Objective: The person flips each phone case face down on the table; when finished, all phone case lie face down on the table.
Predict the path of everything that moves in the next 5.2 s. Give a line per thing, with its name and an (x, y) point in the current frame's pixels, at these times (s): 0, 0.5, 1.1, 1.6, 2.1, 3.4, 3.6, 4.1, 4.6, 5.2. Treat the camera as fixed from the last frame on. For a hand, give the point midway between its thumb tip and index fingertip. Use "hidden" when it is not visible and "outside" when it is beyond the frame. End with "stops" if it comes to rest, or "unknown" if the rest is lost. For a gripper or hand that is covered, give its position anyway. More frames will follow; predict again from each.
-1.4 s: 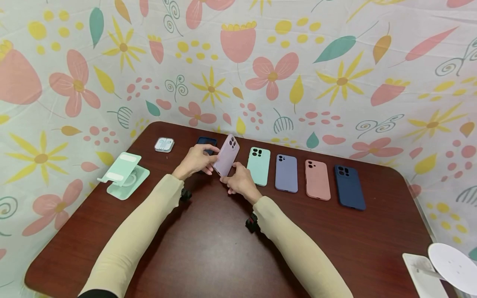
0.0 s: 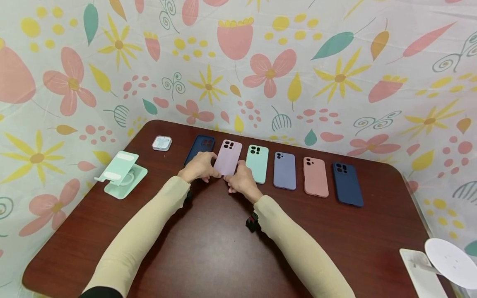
left hand: (227, 167) (227, 167) (222, 166) (204, 163) (193, 161) (196, 161) (198, 160) (203, 155) (204, 156) (202, 147)
right hand: (239, 170) (239, 170) (235, 167) (216, 167) (208, 163) (211, 161) (210, 160) (208, 158) (207, 157) (204, 159)

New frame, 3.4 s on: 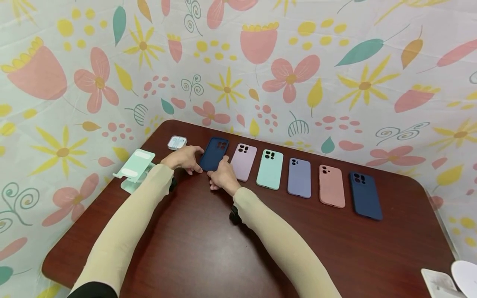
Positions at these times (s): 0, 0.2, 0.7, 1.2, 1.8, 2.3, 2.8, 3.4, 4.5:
left hand: (210, 162) (212, 162) (217, 157) (219, 158) (217, 149) (214, 148) (212, 148) (208, 149) (209, 163)

